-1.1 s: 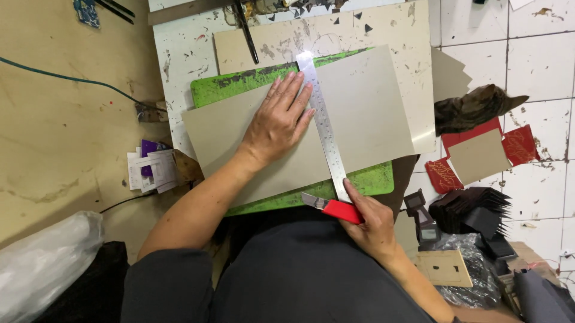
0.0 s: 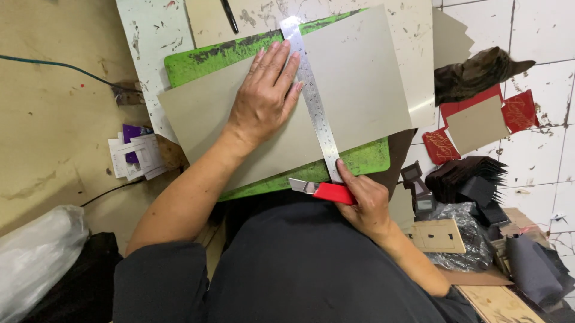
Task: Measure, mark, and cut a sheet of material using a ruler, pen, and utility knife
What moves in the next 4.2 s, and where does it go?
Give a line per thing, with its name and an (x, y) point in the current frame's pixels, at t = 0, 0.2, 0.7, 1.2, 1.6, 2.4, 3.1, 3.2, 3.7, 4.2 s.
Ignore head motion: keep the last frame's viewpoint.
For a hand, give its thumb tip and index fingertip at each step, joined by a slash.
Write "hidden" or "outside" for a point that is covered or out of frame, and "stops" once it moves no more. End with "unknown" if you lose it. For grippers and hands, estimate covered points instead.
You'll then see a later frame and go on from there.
red utility knife: (325, 190) (327, 190) (326, 190) (369, 179) (346, 109) (316, 67) (352, 180) (354, 188) (381, 171) (379, 163)
left hand: (301, 83)/(298, 55) (301, 84)/(298, 54) (308, 91)/(298, 55) (324, 128)/(296, 63) (325, 144)/(298, 61) (321, 140)/(298, 60) stops
right hand: (334, 193)/(341, 164) (333, 196)/(342, 163) (333, 195)/(342, 163) (360, 182)/(360, 159) (348, 138)/(351, 109) (325, 105)/(321, 63) (366, 226)/(359, 184) (365, 233)/(361, 193) (388, 186)/(386, 154) (382, 176)/(383, 145)

